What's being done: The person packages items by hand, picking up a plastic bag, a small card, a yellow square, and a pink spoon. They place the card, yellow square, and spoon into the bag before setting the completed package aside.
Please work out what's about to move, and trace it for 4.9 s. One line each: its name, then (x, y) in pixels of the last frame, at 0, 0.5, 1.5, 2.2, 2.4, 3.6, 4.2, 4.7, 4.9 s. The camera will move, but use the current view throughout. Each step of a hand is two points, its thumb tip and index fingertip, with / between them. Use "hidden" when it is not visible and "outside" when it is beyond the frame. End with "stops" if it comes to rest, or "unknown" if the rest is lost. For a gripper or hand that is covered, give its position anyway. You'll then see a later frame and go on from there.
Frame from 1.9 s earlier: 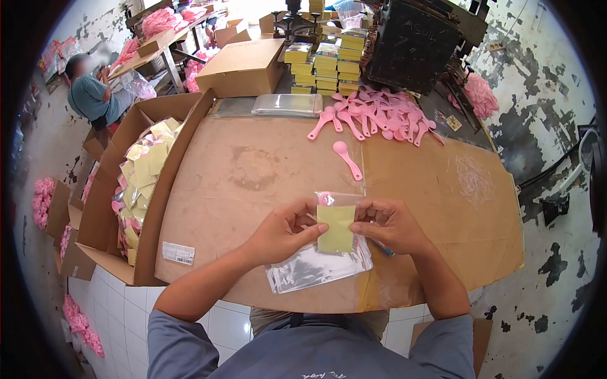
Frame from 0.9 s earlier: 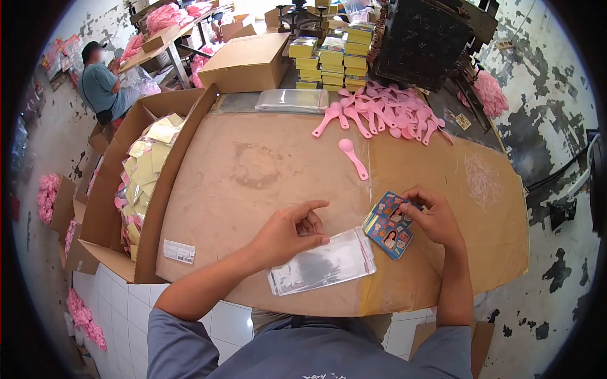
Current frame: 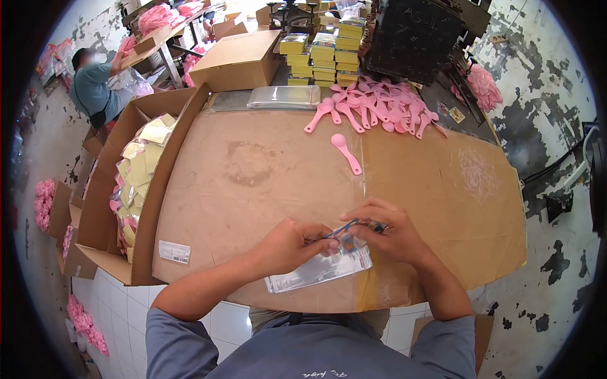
clear plastic bag: (324, 248) (320, 245) (314, 244) (308, 265) (324, 247) (311, 256) (314, 264) (311, 265) (312, 252)
blue picture card with yellow back: (345, 234) (325, 242) (313, 243) (315, 267) (328, 250) (317, 258) (319, 268) (314, 267) (316, 253)
pink plastic spoon: (346, 153) (346, 153) (349, 211) (307, 265) (329, 252) hidden hidden hidden hidden
left hand: (333, 243)/(332, 243) (328, 233)/(333, 225) (323, 224)/(331, 216) (324, 239)/(337, 229) (322, 234)/(334, 210) (317, 229)/(322, 208) (322, 243)/(333, 210) (320, 241)/(330, 211) (313, 227)/(322, 192)
right hand: (356, 229)/(349, 212) (348, 228)/(345, 216) (373, 195)/(363, 192) (344, 243)/(334, 235) (356, 229)/(347, 222) (325, 224)/(324, 205) (349, 202)/(351, 184) (345, 207)/(346, 196) (422, 174)/(424, 172)

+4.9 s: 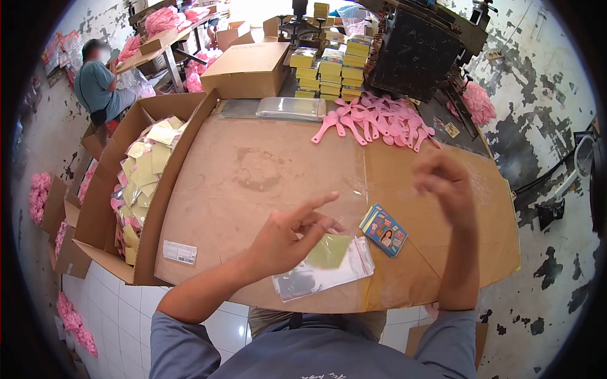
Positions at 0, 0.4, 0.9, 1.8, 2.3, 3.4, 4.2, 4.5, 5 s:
clear plastic bag: (328, 248) (329, 240) (328, 236) (340, 232) (341, 236) hidden hidden hidden hidden
blue picture card with yellow back: (328, 251) (329, 242) (328, 238) (340, 235) (341, 237) hidden hidden hidden hidden
heap of yellow and pink packets: (144, 182) (144, 182) (144, 182) (144, 182) (144, 182) (144, 182) (144, 182) (156, 164) (141, 184)
left hand: (326, 227)/(334, 196) (326, 215)/(331, 188) (325, 211)/(333, 202) (326, 219)/(334, 211) (326, 219)/(334, 212) (297, 196)/(300, 183) (190, 108)/(188, 100) (171, 147)/(157, 131) (141, 223)/(128, 199)
right hand: (423, 180)/(425, 179) (478, 185)/(483, 166) (462, 174)/(463, 160) (359, 215)/(352, 212) (358, 218)/(351, 212) (385, 212)/(386, 196) (387, 223)/(388, 214) (384, 219)/(386, 210) (383, 218)/(386, 209)

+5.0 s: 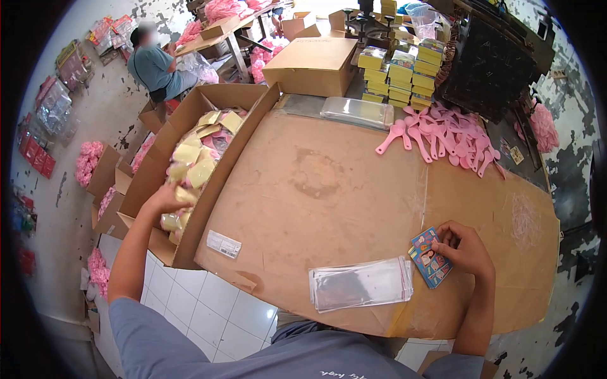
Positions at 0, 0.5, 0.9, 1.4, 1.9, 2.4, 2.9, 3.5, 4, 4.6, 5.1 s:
clear plastic bag: (360, 284) (360, 284) (360, 284) (360, 284) (360, 284) (360, 284) (360, 284) (360, 284) (363, 284) (363, 277) (373, 240)
blue picture card with yellow back: (431, 253) (431, 251) (430, 251) (430, 248) (432, 246) (431, 248) (431, 246) (429, 246) (430, 246) (428, 276) (420, 249)
left hand: (190, 207)/(180, 183) (206, 171)/(203, 145) (189, 201)/(177, 191) (212, 133)/(192, 127) (220, 151)/(212, 140) (191, 175)/(184, 166) (180, 212)/(158, 205) (188, 180)/(167, 181) (381, 275)/(376, 252) (381, 261)/(379, 254) (386, 232)/(389, 209)
right hand: (433, 248)/(438, 238) (434, 245)/(438, 236) (434, 246)/(438, 236) (433, 241)/(438, 232) (433, 238)/(439, 232) (435, 241)/(439, 232) (434, 241)/(438, 232) (434, 242)/(438, 233) (437, 247)/(439, 239) (416, 292)/(416, 286) (427, 257)/(426, 247)

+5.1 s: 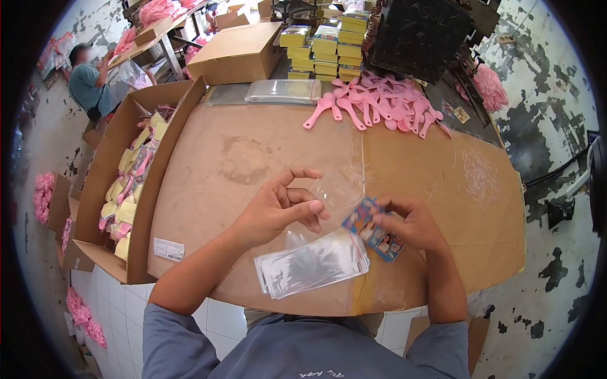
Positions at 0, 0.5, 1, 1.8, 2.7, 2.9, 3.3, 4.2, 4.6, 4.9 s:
clear plastic bag: (308, 216) (320, 240) (324, 242) (327, 231) (315, 238) (316, 240) (317, 243) (319, 238) (319, 242) (318, 251)
blue picture card with yellow back: (365, 219) (351, 234) (353, 234) (327, 229) (313, 239) (315, 242) (314, 247) (317, 244) (317, 246) (315, 256)
pile of pink plastic spoons: (382, 101) (382, 101) (382, 101) (382, 101) (373, 102) (370, 111) (370, 136) stops
pink plastic spoon: hidden hidden hidden hidden hidden hidden hidden (378, 203) (361, 226) (349, 238)
left hand: (318, 205)/(320, 181) (333, 234)/(337, 197) (336, 236)/(341, 203) (330, 222)/(334, 198) (329, 218)/(333, 198) (330, 223)/(335, 200) (328, 226)/(333, 217) (329, 222)/(336, 209) (332, 229)/(340, 216) (339, 236)/(348, 223)
right hand: (373, 225)/(371, 215) (364, 227)/(358, 214) (356, 226)/(353, 213) (351, 221)/(350, 213) (389, 98)/(400, 88) (381, 113)/(390, 99) (398, 154)/(402, 134) (405, 206)/(389, 198) (389, 223)/(377, 214) (368, 236)/(353, 203)

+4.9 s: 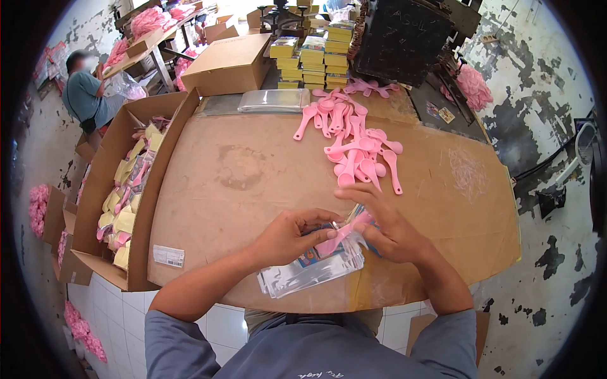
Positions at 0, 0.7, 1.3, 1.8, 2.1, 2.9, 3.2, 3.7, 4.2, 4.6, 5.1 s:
clear plastic bag: (314, 248) (328, 231) (308, 247) (313, 248) (319, 233) (326, 227) (333, 226) (334, 228) (335, 226) (335, 213) (133, 131)
blue picture card with yellow back: (311, 252) (328, 234) (308, 255) (313, 251) (319, 236) (326, 229) (333, 230) (334, 229) (335, 226) (335, 213) (133, 131)
left hand: (333, 233)/(340, 221) (319, 232)/(332, 204) (319, 227)/(319, 197) (324, 232)/(327, 196) (320, 213)/(324, 199) (319, 209)/(327, 202) (315, 213)/(326, 205) (315, 212)/(324, 202) (318, 207)/(320, 194) (320, 205)/(324, 195) (254, 157)/(259, 147)
right hand: (360, 230)/(344, 200) (352, 215)/(345, 207) (327, 215)/(325, 199) (386, 181)/(391, 180) (476, 169)/(473, 160) (345, 212)/(340, 202) (355, 210)/(351, 204) (356, 210)/(350, 204) (353, 208)/(349, 193) (351, 216)/(345, 193) (383, 209)/(389, 197)

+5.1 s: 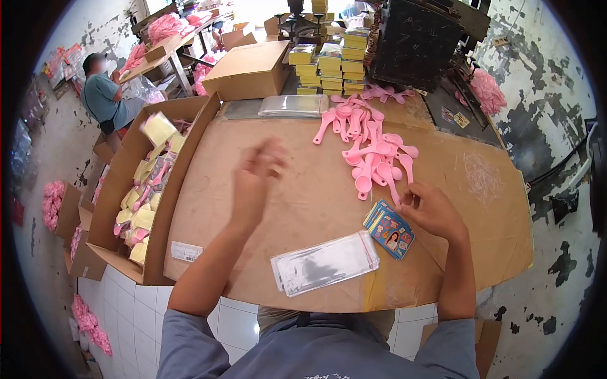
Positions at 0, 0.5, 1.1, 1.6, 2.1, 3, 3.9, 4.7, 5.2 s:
clear plastic bag: (324, 262) (329, 257) (324, 253) (333, 251) (341, 223) (339, 231) (333, 231) (335, 258) (345, 237)
blue picture card with yellow back: (392, 232) (396, 228) (377, 255) (392, 242) (381, 217) (346, 224) (331, 228) (329, 266) (325, 251)
pink plastic spoon: hidden (409, 172) (409, 172) (409, 172) (409, 172) (409, 172) (379, 200) (334, 262) (335, 225)
left hand: (276, 157)/(280, 149) (340, 244)/(339, 231) (334, 225)/(337, 224) (336, 229)/(342, 228) (334, 218)/(341, 215) (342, 220)/(346, 197) (338, 213)/(343, 203) (346, 237)/(360, 227) (342, 230)/(355, 215)
right hand: (399, 211)/(404, 200) (407, 224)/(405, 217) (381, 253)/(374, 249) (392, 247)/(386, 241) (386, 217)/(381, 212) (367, 225)/(365, 216) (392, 204)/(387, 196) (367, 240)/(357, 232) (372, 215)/(371, 207)

